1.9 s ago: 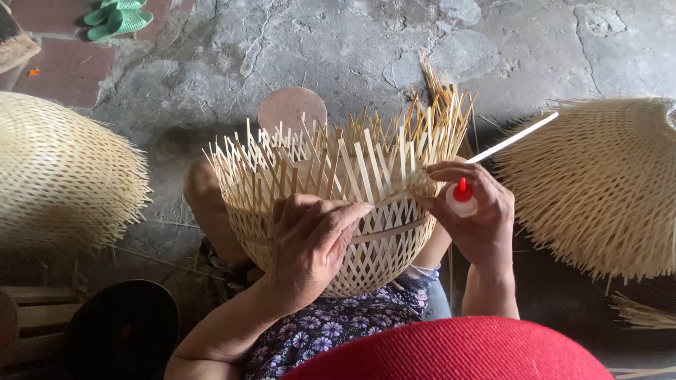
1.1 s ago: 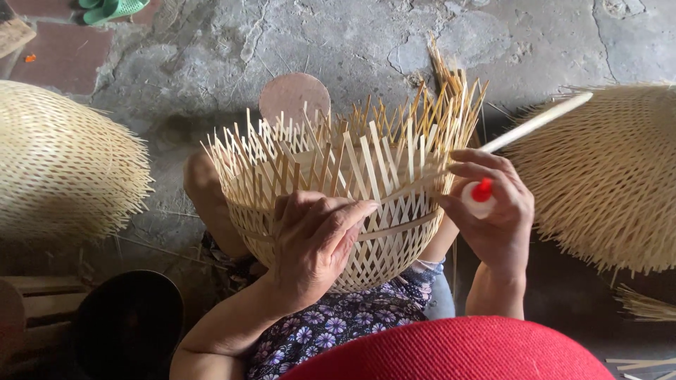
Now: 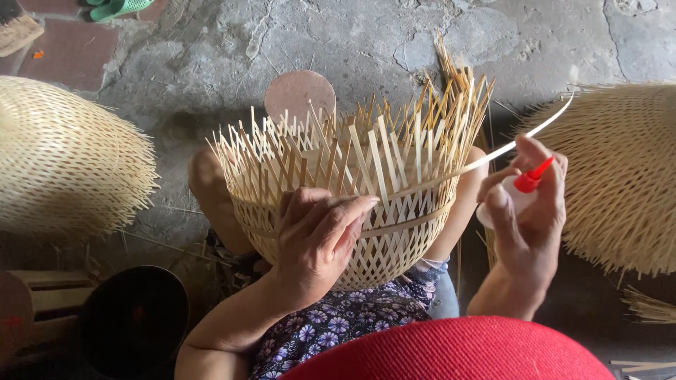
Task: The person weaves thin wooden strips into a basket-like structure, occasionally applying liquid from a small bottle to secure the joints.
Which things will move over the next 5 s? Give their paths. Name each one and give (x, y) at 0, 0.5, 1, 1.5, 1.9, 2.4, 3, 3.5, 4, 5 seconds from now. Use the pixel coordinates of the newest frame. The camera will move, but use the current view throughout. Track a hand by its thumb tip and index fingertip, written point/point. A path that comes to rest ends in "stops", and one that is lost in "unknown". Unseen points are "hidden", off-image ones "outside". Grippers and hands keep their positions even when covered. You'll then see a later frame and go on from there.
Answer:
small glue bottle with red nozzle: (510, 194) (499, 204) (491, 177) (488, 177) (496, 182) (451, 225) (425, 216) (404, 209) (400, 203) (443, 195)
long thin bamboo strip: (488, 157) (488, 163) (498, 141) (496, 140) (488, 155) (490, 155) (486, 160) (477, 164) (509, 156) (519, 148)
left hand: (371, 216)/(368, 199) (370, 218)/(370, 201) (375, 217)/(373, 199) (374, 211)/(381, 198) (373, 212)/(383, 187) (369, 210)/(385, 187) (377, 210)/(377, 177) (380, 208)/(374, 177) (367, 200)/(371, 180) (340, 205)/(349, 182)
right hand: (496, 191)/(521, 151) (461, 201)/(490, 165) (451, 170)/(469, 156) (448, 168)/(463, 156) (483, 184)/(502, 148) (419, 245)/(437, 201) (414, 231)/(419, 207) (430, 243)/(412, 201) (417, 254)/(405, 215) (436, 220)/(445, 174)

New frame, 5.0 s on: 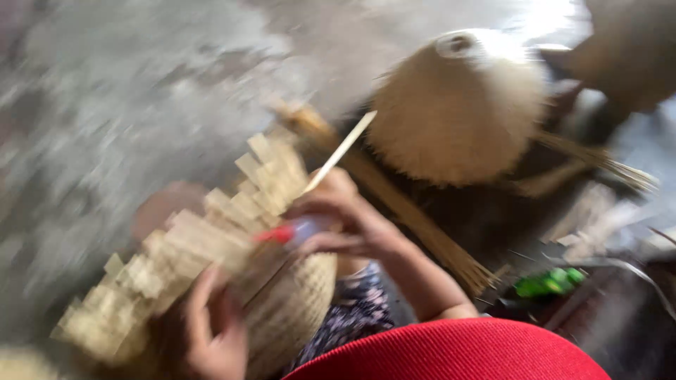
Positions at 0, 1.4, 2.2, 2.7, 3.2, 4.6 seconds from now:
unfinished woven bamboo basket: (211, 280) (214, 287) (229, 284) (239, 282) (215, 279) (227, 272)
small glue bottle with red nozzle: (296, 231) (270, 263) (284, 266) (420, 204) hidden hidden
long thin bamboo strip: (334, 160) (301, 201) (314, 200) (323, 209) (311, 228) (349, 167)
left hand: (228, 291)/(216, 270) (243, 281)/(221, 265) (245, 278)/(230, 262) (265, 269)/(248, 258) (268, 270)/(248, 252) (247, 274)/(232, 259)
right hand: (302, 254)/(287, 215) (294, 288)/(259, 265) (307, 279)/(269, 272) (364, 168)/(353, 155) (310, 153)/(303, 146) (279, 252)/(291, 210)

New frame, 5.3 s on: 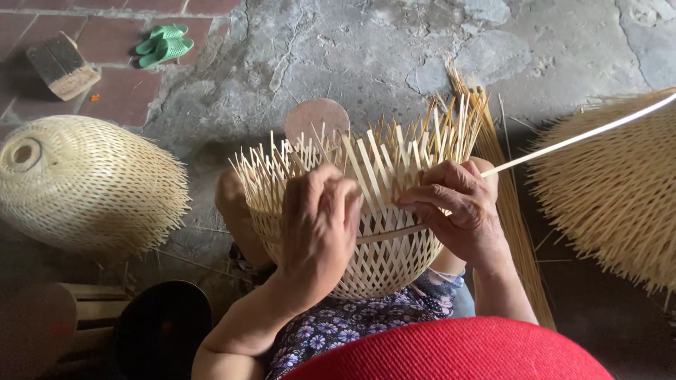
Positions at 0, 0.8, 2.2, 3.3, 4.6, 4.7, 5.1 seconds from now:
long thin bamboo strip: (523, 159) (531, 158) (550, 199) (546, 215) (486, 159) (487, 161) (488, 171)
left hand: (360, 197)/(346, 188) (380, 194)/(363, 153) (388, 213)/(383, 201) (389, 212)/(383, 204) (370, 217)/(374, 198) (363, 211)/(365, 192) (363, 201)/(352, 158)
right hand: (408, 208)/(402, 197) (408, 205)/(402, 195) (398, 193)/(416, 174) (426, 209)/(428, 207) (426, 202)/(434, 198) (426, 203)/(433, 198) (422, 211)/(436, 206)

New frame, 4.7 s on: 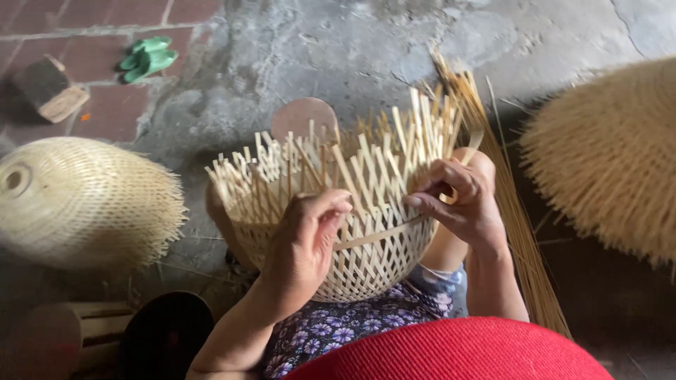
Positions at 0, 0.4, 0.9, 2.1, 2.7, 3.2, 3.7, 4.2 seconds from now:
unfinished woven bamboo basket: (334, 207) (336, 212) (324, 199) (337, 204) (328, 195) (332, 206) (314, 204) (331, 180)
long thin bamboo strip: (469, 153) (470, 163) (471, 145) (470, 170) (459, 166) (452, 164) (482, 148) (522, 126)
left hand: (344, 214)/(343, 195) (343, 204)/(324, 162) (342, 201)/(326, 166) (373, 195)/(361, 152) (374, 195)/(349, 134) (367, 194)/(329, 130) (351, 182)/(326, 135) (364, 198)/(369, 165)
right hand: (410, 201)/(418, 195) (407, 209)/(421, 203) (400, 200)/(414, 193) (411, 203)/(420, 200) (403, 196)/(415, 191) (405, 200)/(417, 197) (393, 196)/(403, 193) (415, 185)/(436, 170)

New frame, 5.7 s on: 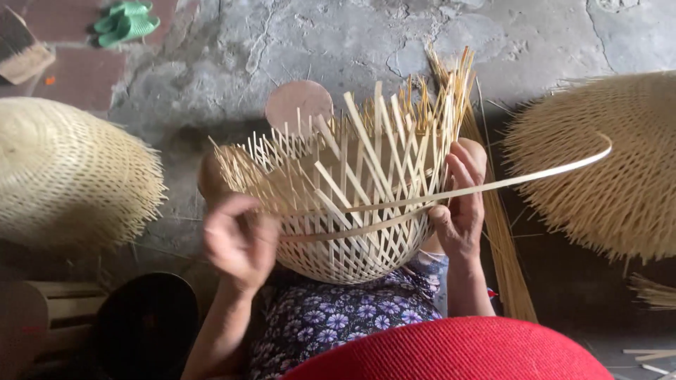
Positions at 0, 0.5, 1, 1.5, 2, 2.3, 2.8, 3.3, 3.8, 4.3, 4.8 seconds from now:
long thin bamboo strip: (491, 186) (486, 163) (502, 201) (502, 236) (492, 209) (497, 211) (494, 165) (500, 142) (487, 130) (475, 118) (480, 120)
left hand: (262, 213)/(246, 203) (331, 229)/(303, 187) (341, 221)/(334, 200) (350, 217)/(340, 205) (359, 213)/(338, 206) (359, 210)/(338, 204) (348, 205)/(337, 203) (343, 203)/(334, 203) (330, 227)/(323, 211) (396, 314)/(368, 210) (393, 316)/(371, 213)
right hand: (434, 213)/(451, 156) (429, 195)/(459, 139) (365, 187)/(383, 167) (358, 192)/(371, 180) (366, 194)/(365, 176) (383, 197)/(391, 199) (376, 209)/(393, 189) (394, 186)/(413, 175) (400, 174)/(416, 163) (395, 171)/(408, 158) (399, 175)/(410, 161)

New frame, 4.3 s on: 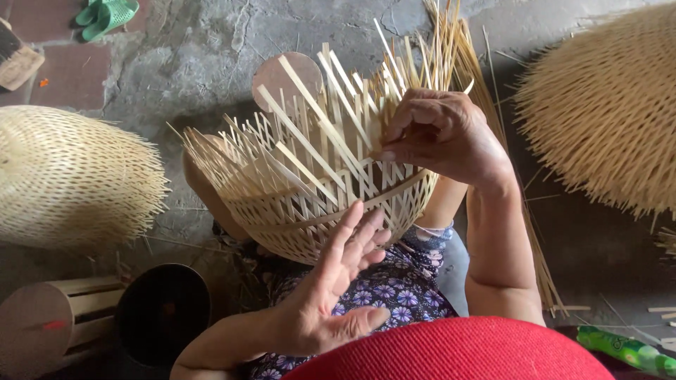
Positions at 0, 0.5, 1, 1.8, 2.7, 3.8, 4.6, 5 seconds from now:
unfinished woven bamboo basket: (322, 169) (325, 169) (319, 170) (315, 174) (310, 176) (311, 179) (320, 181) (323, 179)
left hand: (378, 312)/(349, 201) (375, 315)/(354, 203) (384, 315)/(354, 200) (380, 315)/(354, 199) (314, 322)/(295, 212) (279, 316)/(286, 208) (302, 181)/(279, 157) (304, 182)/(285, 187)
right hand: (380, 155)/(393, 140) (384, 159)/(396, 143) (381, 162)/(397, 145) (384, 164)/(400, 145) (387, 159)/(401, 145) (388, 157)/(401, 145) (391, 162)/(405, 149) (394, 162)/(407, 147)

